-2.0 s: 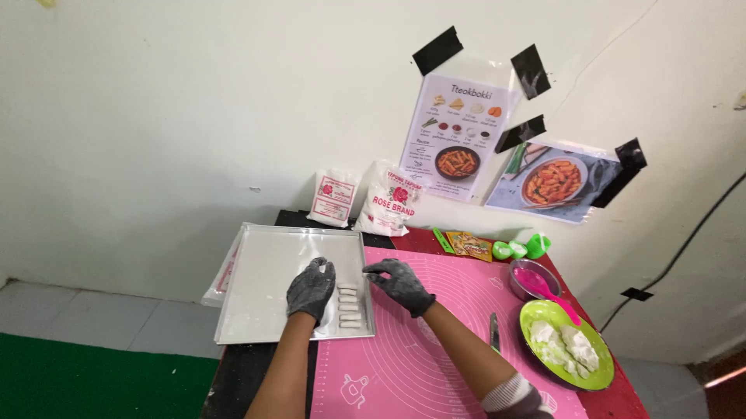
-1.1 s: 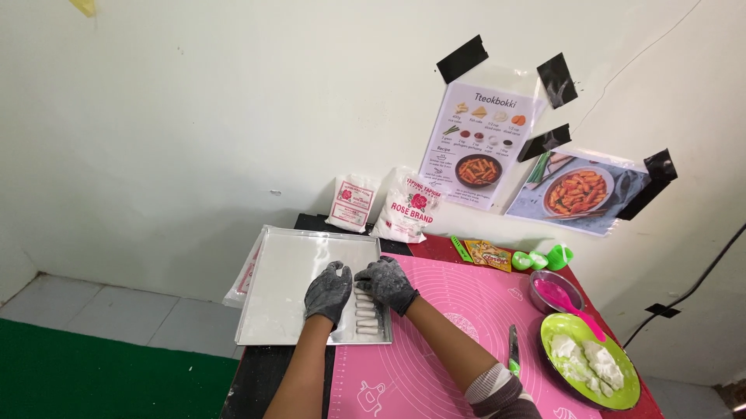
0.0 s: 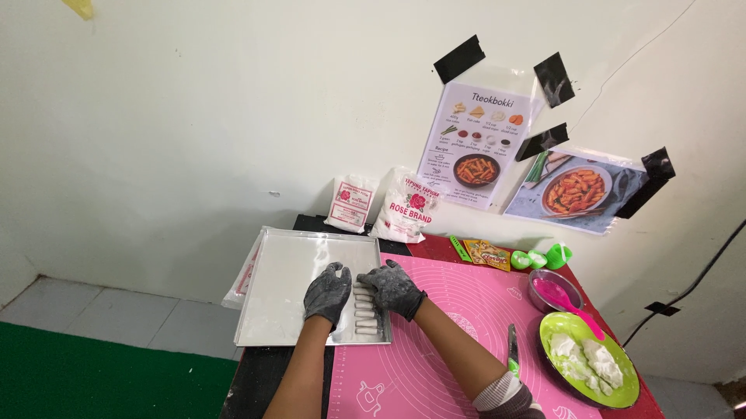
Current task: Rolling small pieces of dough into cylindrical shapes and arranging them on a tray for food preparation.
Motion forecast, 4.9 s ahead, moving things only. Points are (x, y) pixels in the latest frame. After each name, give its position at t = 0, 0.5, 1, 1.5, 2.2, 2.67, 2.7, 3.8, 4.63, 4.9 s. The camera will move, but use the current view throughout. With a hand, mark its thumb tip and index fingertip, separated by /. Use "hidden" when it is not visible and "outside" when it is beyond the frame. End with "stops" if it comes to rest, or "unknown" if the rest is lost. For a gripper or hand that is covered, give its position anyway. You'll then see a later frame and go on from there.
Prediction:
white dough lump: (563, 347) (563, 347) (563, 347) (563, 347) (562, 347) (572, 347) (573, 347) (467, 298) (432, 278) (424, 284)
left hand: (345, 267)/(340, 266) (345, 266)/(340, 265) (347, 266)/(341, 260) (355, 270)/(350, 262) (358, 271)/(354, 263) (360, 271)/(355, 261) (360, 271)/(355, 261) (432, 277)/(437, 273) (443, 280)/(429, 274) (416, 268)/(421, 274)
right hand: (373, 293)/(359, 277) (378, 285)/(360, 265) (433, 291)/(425, 266) (567, 327)/(558, 314) (559, 323)/(558, 316) (557, 325)/(560, 324) (557, 326)/(560, 325) (463, 271)/(451, 295) (459, 273)/(428, 269) (458, 274)/(424, 274)

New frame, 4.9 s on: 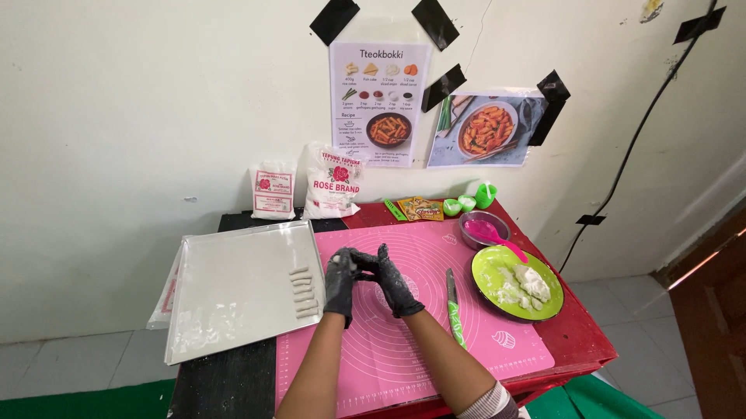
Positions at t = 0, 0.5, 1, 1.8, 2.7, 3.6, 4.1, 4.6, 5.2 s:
left hand: (348, 245)/(356, 249) (327, 249)/(347, 245) (336, 244)/(354, 249) (337, 249)/(355, 256) (338, 247)/(357, 255) (336, 248)/(357, 257) (336, 248)/(357, 258) (334, 246)/(356, 257) (335, 242)/(360, 255)
right hand: (381, 242)/(350, 250) (371, 247)/(365, 236) (339, 276)/(360, 267) (348, 276)/(350, 261) (350, 273)/(350, 265) (349, 277)/(349, 262) (345, 269)/(353, 265) (337, 270)/(345, 269) (348, 267)/(349, 263)

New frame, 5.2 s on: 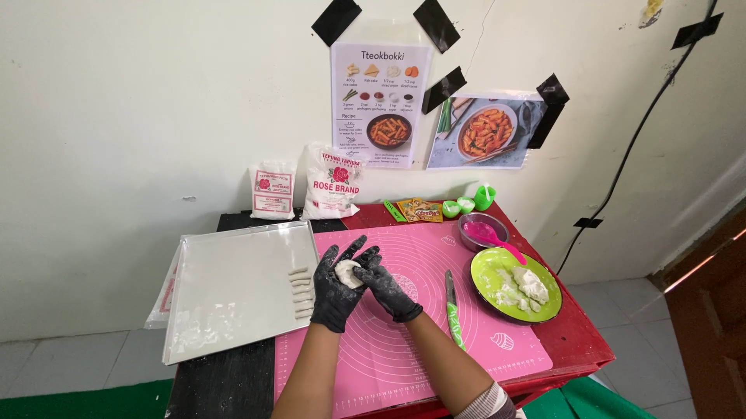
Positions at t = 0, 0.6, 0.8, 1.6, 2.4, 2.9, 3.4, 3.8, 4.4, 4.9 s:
white dough lump: (349, 274) (350, 274) (345, 274) (353, 289) (364, 265) (366, 270) (360, 262) (360, 258) stops
left hand: (337, 242)/(362, 255) (339, 240)/(368, 260) (339, 242)/(363, 252) (341, 250)/(367, 265) (356, 252)/(352, 253) (370, 257)/(365, 257) (360, 253)/(356, 256) (363, 244)/(364, 248) (361, 248)/(357, 248) (340, 244)/(355, 246)
right hand: (349, 267)/(350, 264) (355, 270)/(359, 267) (351, 271)/(353, 263) (347, 280)/(345, 263) (376, 251)/(372, 249) (368, 253)/(368, 249) (373, 250)/(368, 245) (375, 247)/(364, 235) (378, 246)/(363, 235) (370, 254)/(365, 242)

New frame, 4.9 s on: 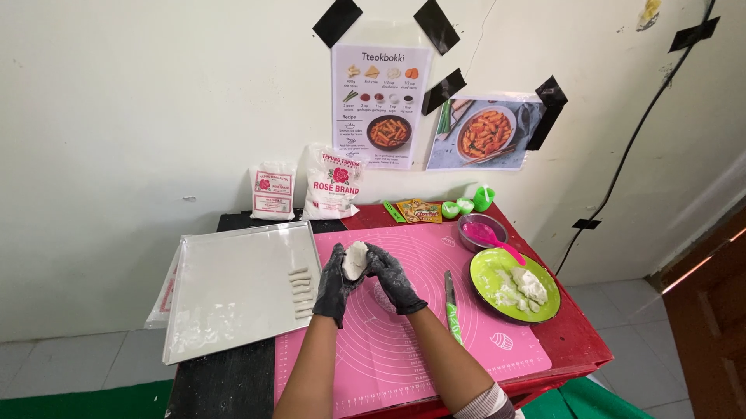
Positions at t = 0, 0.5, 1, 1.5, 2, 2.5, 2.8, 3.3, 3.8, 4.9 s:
white dough lump: (354, 261) (362, 261) (371, 256) (373, 253) (368, 252) (364, 258) stops
left hand: (339, 246)/(354, 248) (372, 258)/(372, 244) (363, 252)/(363, 249) (380, 263)/(371, 260) (378, 259)/(368, 258) (376, 256)/(371, 260) (376, 259)/(371, 263) (364, 253)/(362, 260) (361, 249)/(363, 262) (358, 248)/(360, 255)
right hand: (369, 256)/(364, 244) (363, 257)/(370, 248) (369, 249)/(374, 242) (370, 249)/(377, 245) (381, 249)/(375, 243) (392, 248)/(374, 228) (390, 249)/(372, 229) (388, 243)/(366, 231) (370, 252)/(366, 240) (364, 249)/(364, 237)

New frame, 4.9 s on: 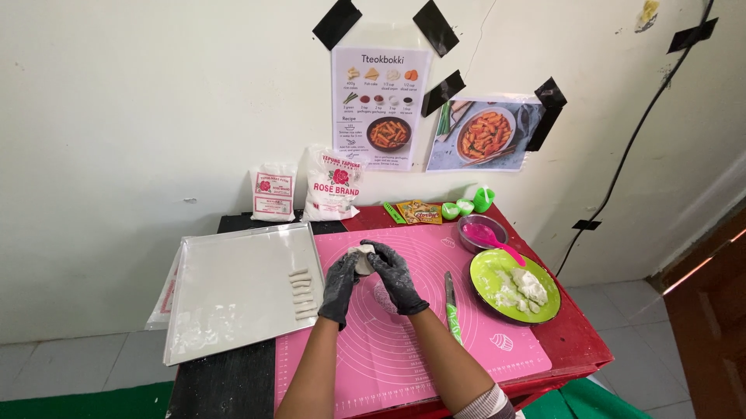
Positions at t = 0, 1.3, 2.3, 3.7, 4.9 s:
left hand: (359, 249)/(361, 256) (364, 256)/(358, 253) (369, 258)/(364, 257) (382, 277)/(376, 273) (381, 270)/(373, 271)

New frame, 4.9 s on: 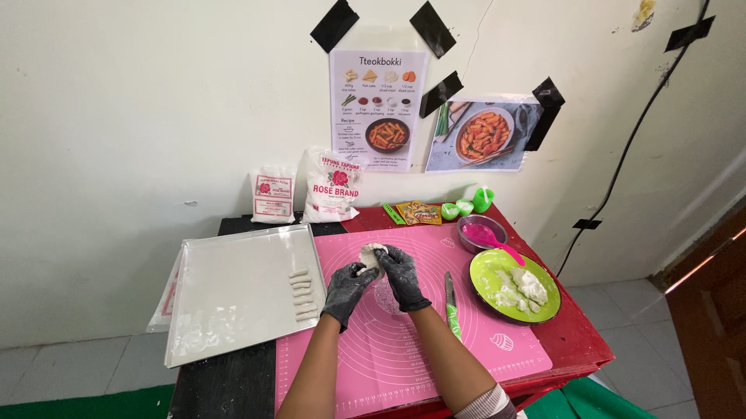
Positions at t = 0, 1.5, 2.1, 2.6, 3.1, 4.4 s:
left hand: (381, 272)/(373, 273) (367, 262)/(366, 257) stops
right hand: (377, 248)/(375, 244) (372, 249)/(371, 240) (367, 252)/(369, 240) (360, 259)/(367, 243) (367, 253)/(368, 242) (367, 257)/(360, 245)

